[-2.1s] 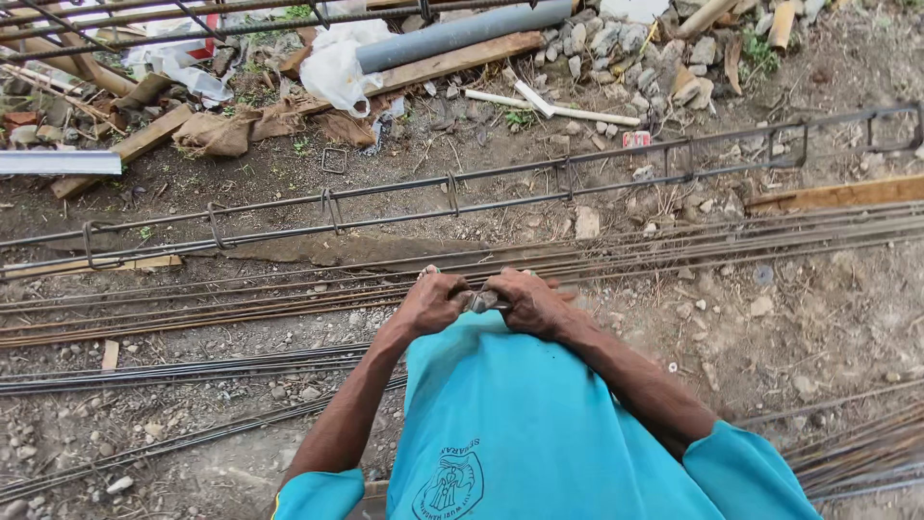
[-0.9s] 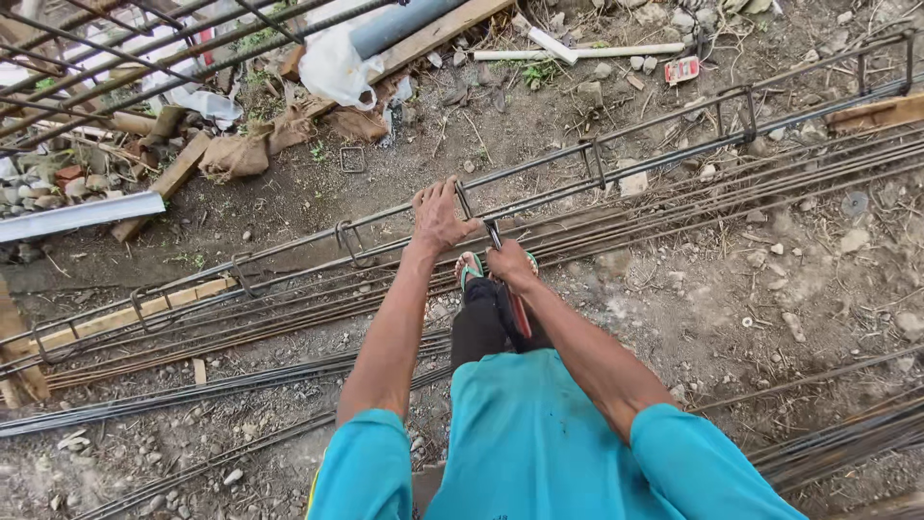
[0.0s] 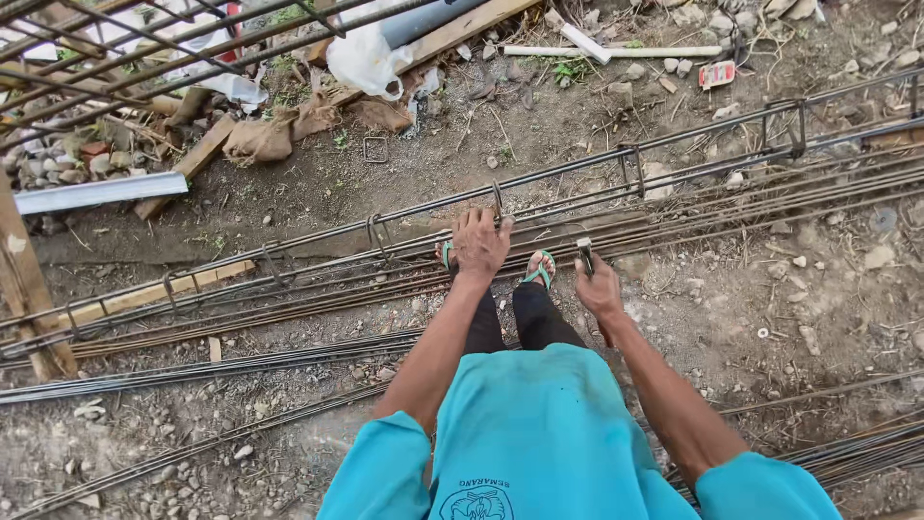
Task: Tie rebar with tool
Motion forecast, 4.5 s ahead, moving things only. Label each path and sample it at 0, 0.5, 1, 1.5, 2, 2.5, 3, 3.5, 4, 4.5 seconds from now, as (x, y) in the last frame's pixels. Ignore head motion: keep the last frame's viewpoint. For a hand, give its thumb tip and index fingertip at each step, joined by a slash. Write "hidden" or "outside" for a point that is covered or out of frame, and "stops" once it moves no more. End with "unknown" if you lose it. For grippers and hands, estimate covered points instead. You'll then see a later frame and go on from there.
red-handled steel pincers: (593, 282) (554, 302) (541, 307) (544, 286) (575, 276) (546, 261) (536, 262) (529, 270) (531, 269) (523, 262)
left hand: (510, 220)/(493, 220) (515, 208)/(503, 204) (509, 220)/(513, 217) (516, 209)/(495, 183) (509, 225)/(496, 234) (501, 216)/(500, 231) (499, 210)/(502, 214) (497, 213)/(497, 215) (493, 211)/(495, 213) (487, 214)/(494, 219)
right hand: (577, 264)/(578, 263) (544, 302)/(545, 302) (533, 309)/(533, 304) (530, 286)/(530, 283) (556, 258)/(556, 253) (516, 241)/(517, 236) (514, 236)/(517, 233) (514, 245)/(519, 242) (505, 242)/(514, 237) (505, 227)/(512, 230)

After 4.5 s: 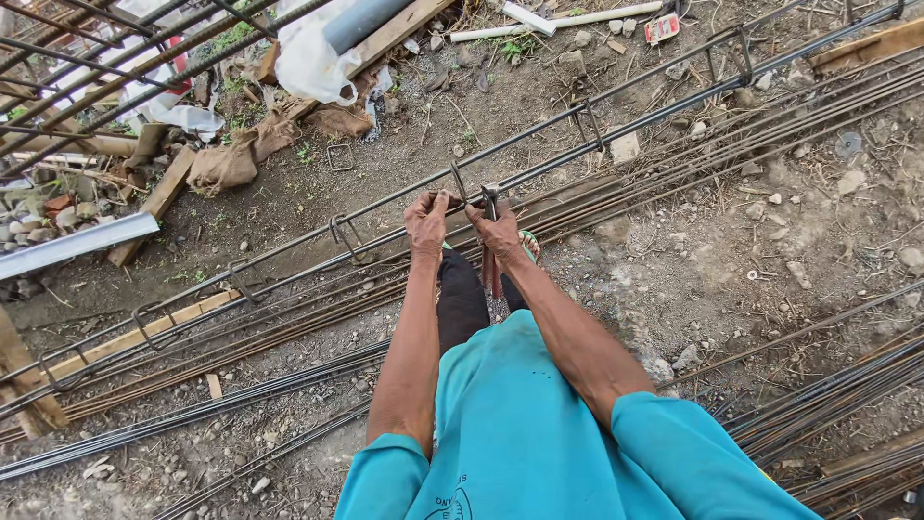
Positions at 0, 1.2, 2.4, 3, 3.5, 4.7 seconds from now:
red-handled steel pincers: (491, 235) (471, 244) (499, 254) (450, 275) (487, 254) (473, 274)
left hand: (444, 191)/(452, 195) (469, 198)/(453, 199) (467, 206)/(467, 219) (461, 208)/(461, 217) (461, 210)/(460, 218) (446, 219)/(447, 218)
right hand: (467, 203)/(476, 206) (462, 208)/(462, 208) (481, 225)/(480, 225) (446, 239)/(448, 243) (469, 210)/(474, 215) (462, 288)/(456, 250)

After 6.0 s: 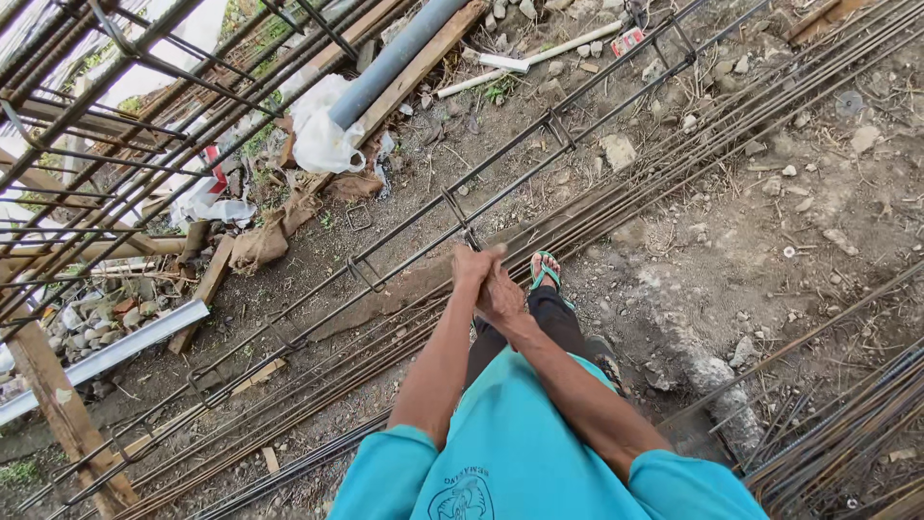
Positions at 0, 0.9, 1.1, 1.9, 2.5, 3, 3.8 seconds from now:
red-handled steel pincers: (482, 263) (493, 277) (484, 294) (492, 282) (490, 292) (519, 242) (610, 182)
left hand: (508, 252)/(486, 263) (496, 241)/(495, 258) (492, 243)/(494, 260) (493, 244)/(497, 262) (496, 244)/(491, 257) (485, 211)/(523, 208) (454, 174)/(469, 170)
right hand: (473, 293)/(496, 258) (487, 319)/(505, 303) (489, 293)/(513, 265) (477, 318)/(502, 305) (475, 313)/(495, 322) (514, 286)/(521, 286) (603, 203)/(584, 171)

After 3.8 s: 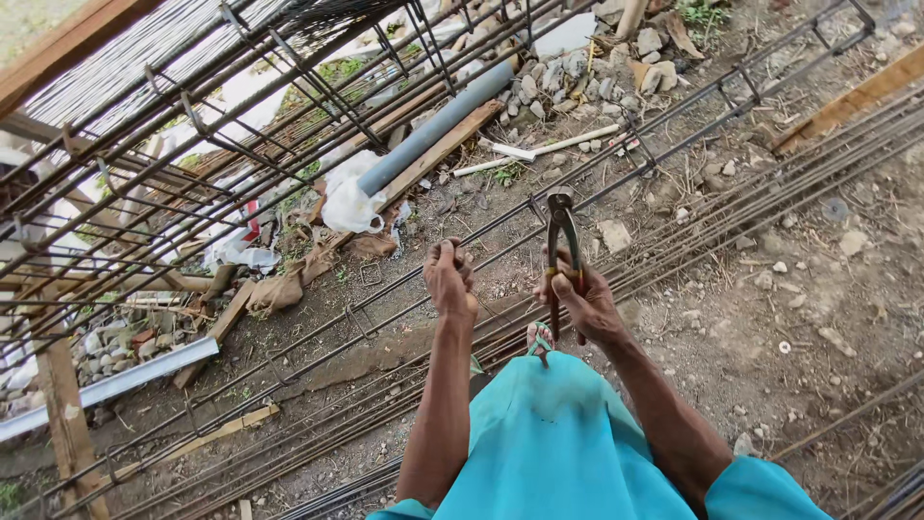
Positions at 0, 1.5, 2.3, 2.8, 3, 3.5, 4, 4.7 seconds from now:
red-handled steel pincers: (563, 260) (495, 291) (458, 255) (458, 255) (458, 254) (445, 252) (458, 251) (462, 254)
thin tie wire: (456, 248) (428, 265) (436, 244) (440, 246) (437, 251) (435, 257) (431, 258) (442, 264)
left hand: (445, 243)/(457, 240) (431, 262)/(435, 261) (443, 245)/(446, 249) (443, 254)/(447, 254) (440, 251)/(440, 246) (439, 249)/(436, 247) (436, 266)/(435, 263) (449, 270)/(447, 268)
right hand: (556, 276)/(544, 250) (492, 294)/(494, 282) (453, 267)/(454, 270) (452, 266)/(452, 268) (451, 263)/(450, 264) (437, 259)/(440, 261) (444, 261)/(448, 262) (451, 267)/(454, 268)

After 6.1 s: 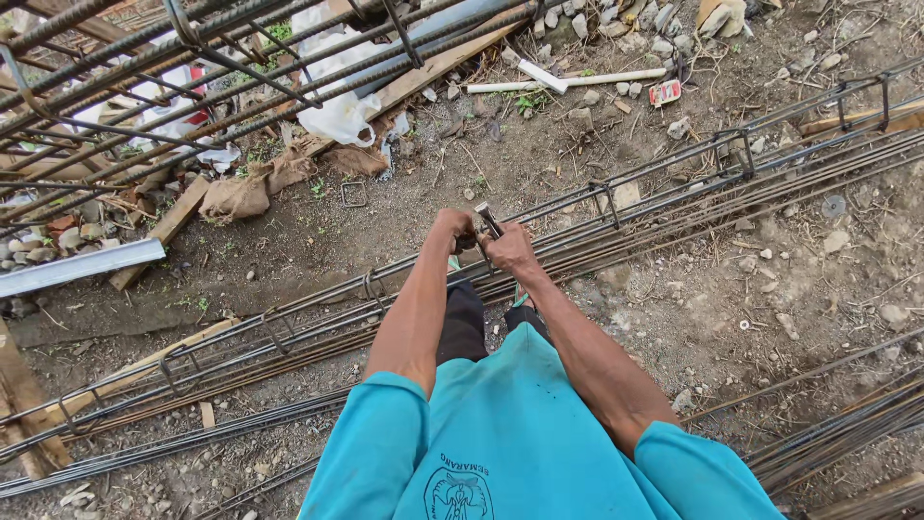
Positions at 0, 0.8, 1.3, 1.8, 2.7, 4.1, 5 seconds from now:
red-handled steel pincers: (495, 230) (491, 230) (489, 229) (487, 220) (477, 219) (519, 222) (520, 185)
left hand: (472, 227)/(470, 228) (468, 225)/(459, 221) (457, 218)/(449, 226) (465, 236)/(452, 220) (485, 243)/(469, 229) (453, 224)/(470, 215) (455, 207)/(469, 213)
right hand: (481, 239)/(486, 246) (478, 237)/(482, 243) (476, 237)/(480, 243) (482, 237)/(487, 242) (477, 235)/(492, 237) (474, 197)/(485, 206) (531, 201)/(521, 196)

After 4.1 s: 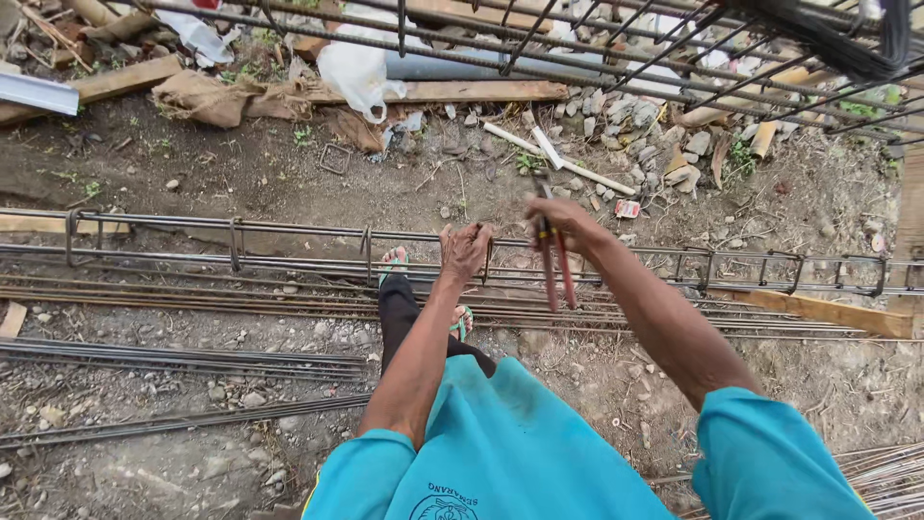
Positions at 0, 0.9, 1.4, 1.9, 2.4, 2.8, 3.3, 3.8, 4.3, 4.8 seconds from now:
red-handled steel pincers: (550, 243) (559, 213) (556, 212) (563, 247) (551, 231) (549, 236) (559, 230) stops
left hand: (475, 222)/(486, 223) (476, 210)/(484, 221) (479, 208)/(488, 219) (526, 256)/(536, 218) (556, 239)/(535, 230) (546, 244)/(539, 210) (553, 250)/(552, 218) (551, 242)/(546, 211) stops
right hand: (522, 204)/(524, 217) (563, 230)/(553, 224) (557, 221)/(553, 220) (541, 259)/(570, 259) (586, 253)/(579, 207) (573, 255)/(602, 242) (596, 236)/(575, 209) (585, 238)/(606, 247) (587, 229)/(587, 204) (594, 243)/(604, 210)

